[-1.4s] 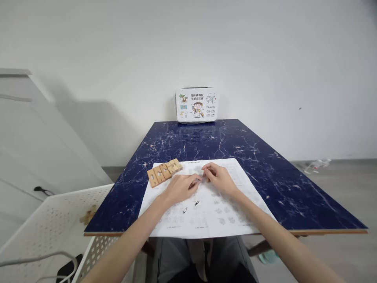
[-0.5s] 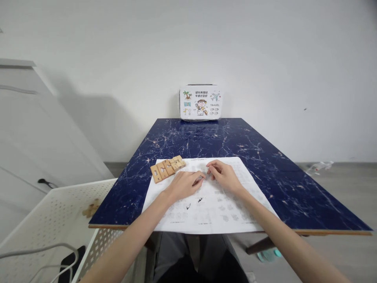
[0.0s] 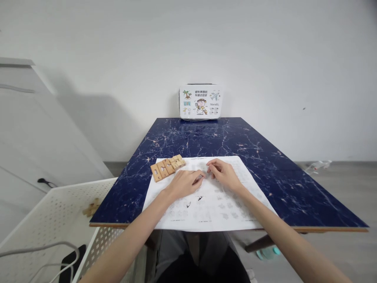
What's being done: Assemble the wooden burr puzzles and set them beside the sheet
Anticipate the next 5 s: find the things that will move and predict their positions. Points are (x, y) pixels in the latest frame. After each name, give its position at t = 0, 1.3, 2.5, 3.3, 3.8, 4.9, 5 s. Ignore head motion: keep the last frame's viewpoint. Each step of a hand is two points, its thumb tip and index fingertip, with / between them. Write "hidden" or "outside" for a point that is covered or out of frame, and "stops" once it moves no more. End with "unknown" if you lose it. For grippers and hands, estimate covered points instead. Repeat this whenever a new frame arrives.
wooden plank with long slot: (156, 173) hidden hidden (193, 179) stops
darker notched wooden plank: (163, 169) (163, 171) (204, 179) stops
notched wooden plank: (169, 166) (168, 167) (209, 175) stops
left hand: (201, 179)/(205, 179) (173, 174)/(166, 161) (215, 187)/(207, 164) (201, 193)/(197, 167) stops
right hand: (210, 165)/(208, 166) (210, 167)/(207, 168) (213, 164)/(209, 165) (212, 166)/(208, 167) (212, 167)/(210, 168) (206, 176)/(217, 178) (205, 177)/(217, 179)

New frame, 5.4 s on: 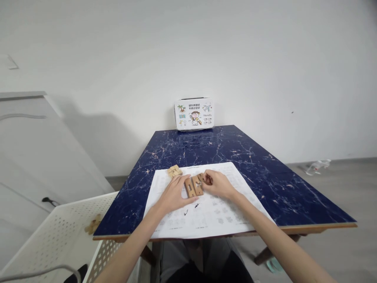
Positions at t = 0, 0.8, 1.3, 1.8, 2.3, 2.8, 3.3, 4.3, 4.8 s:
wooden plank with long slot: (190, 188) (189, 182) (188, 178) (190, 179) (192, 179) (191, 177) (192, 180) (195, 184) (195, 185)
notched wooden plank: (206, 179) (206, 171) (200, 182) (201, 182) (201, 182) (196, 180) (197, 181) (191, 184) (190, 185)
left hand: (197, 200)/(192, 177) (196, 194)/(189, 171) (193, 186)/(187, 168) (194, 191)/(191, 169) (194, 191)/(192, 169) (194, 189)/(189, 167) (196, 193)/(191, 170) (198, 199)/(193, 172) (200, 200)/(195, 174)
right hand: (205, 184)/(208, 183) (205, 172)/(207, 176) (201, 178)/(206, 187) (202, 178)/(208, 187) (202, 178)/(208, 187) (202, 174)/(207, 184) (202, 177)/(206, 184) (199, 180)/(204, 187) (199, 182)/(202, 187)

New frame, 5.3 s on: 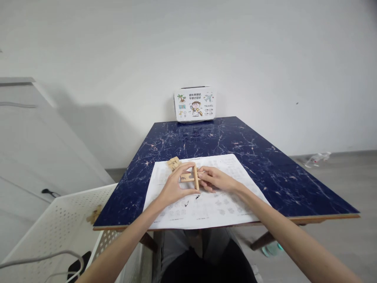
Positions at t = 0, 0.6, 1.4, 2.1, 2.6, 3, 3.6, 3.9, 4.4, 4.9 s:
wooden plank with long slot: (196, 178) (196, 178) (195, 176) (206, 156) (200, 163) (201, 167) (200, 168) (199, 168) stops
darker notched wooden plank: hidden hidden hidden (196, 178) (190, 157) (196, 158) (196, 159) (195, 159) (196, 163) (196, 165)
notched wooden plank: (190, 177) (189, 177) (190, 175) (201, 154) (194, 164) hidden hidden hidden (191, 168) (190, 169)
left hand: (201, 193)/(196, 166) (201, 194)/(196, 166) (201, 193)/(194, 161) (201, 190)/(197, 169) (196, 170)/(188, 142) (203, 170)/(194, 144) (202, 172)/(197, 146) (201, 170)/(197, 146) (201, 178)/(199, 153) (201, 177)/(198, 157)
right hand: (199, 175)/(201, 180) (199, 176)/(201, 181) (199, 172)/(203, 179) (209, 155)/(208, 162) (203, 161)/(201, 166) (200, 167)/(199, 169) (200, 169)/(200, 172) stops

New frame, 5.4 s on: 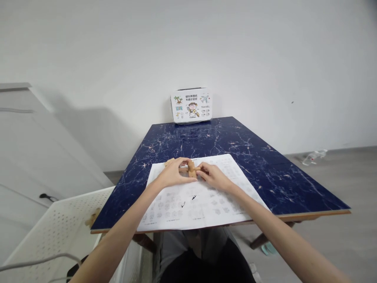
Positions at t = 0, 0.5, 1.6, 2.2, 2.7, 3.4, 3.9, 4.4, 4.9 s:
wooden plank with long slot: (193, 173) (191, 172) (226, 155) stops
darker notched wooden plank: (191, 167) (189, 168) (226, 154) stops
notched wooden plank: (190, 170) (188, 170) (227, 155) stops
pale notched wooden block: hidden hidden (172, 167) (185, 188) (182, 191) stops
pale notched wooden block: hidden hidden (174, 166) (189, 187) (186, 190) (185, 194) stops
pale notched wooden block: hidden hidden (176, 165) (192, 185) (191, 188) (192, 189) (195, 184) (183, 184) (181, 187)
left hand: (195, 180)/(193, 164) (192, 179)/(190, 162) (181, 170)/(173, 156) (197, 195)/(191, 172) (187, 202)/(178, 177) (185, 202)/(178, 178) (184, 203)/(179, 177) (184, 204)/(177, 178) (184, 203)/(175, 177)
right hand: (197, 171)/(199, 175) (198, 170)/(200, 175) (233, 152)/(237, 154) (220, 189)/(218, 187) (203, 194)/(200, 189) (195, 197)/(194, 192) (197, 193)/(197, 189) (185, 192)/(189, 191) (185, 191)/(186, 189)

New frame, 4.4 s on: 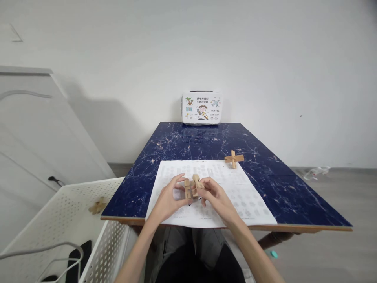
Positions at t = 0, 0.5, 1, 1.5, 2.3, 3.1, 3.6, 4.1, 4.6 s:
pale notched wooden block: (197, 182) (194, 184) (186, 187) (188, 185) (184, 182) (184, 182) (184, 188) stops
right hand: (198, 189)/(200, 189) (196, 189)/(195, 187) (192, 190)/(191, 185) (192, 187)/(195, 187) (196, 194)/(196, 191) (194, 186)/(198, 190) (192, 189)/(195, 193) stops

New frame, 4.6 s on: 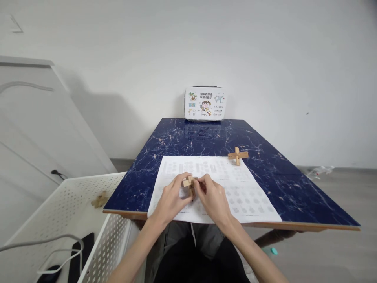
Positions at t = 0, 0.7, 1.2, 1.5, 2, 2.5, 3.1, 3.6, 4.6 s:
pale notched wooden block: (191, 186) (196, 187) (202, 186) (238, 172) (245, 165) stops
pale notched wooden block: (195, 183) (196, 185) (202, 185) (238, 171) (245, 165) stops
pale notched wooden block: (188, 182) (195, 184) (200, 186) (237, 170) (246, 166) stops
left hand: (191, 194)/(192, 176) (202, 201)/(193, 174) (206, 203)/(200, 172) (181, 189)/(179, 172) (171, 184)/(168, 171) (167, 180)/(164, 170) stops
right hand: (196, 182)/(197, 186) (202, 186)/(200, 187) (209, 182)/(213, 197) (243, 172)/(242, 178) (254, 171)/(261, 171) (229, 182)/(229, 188) stops

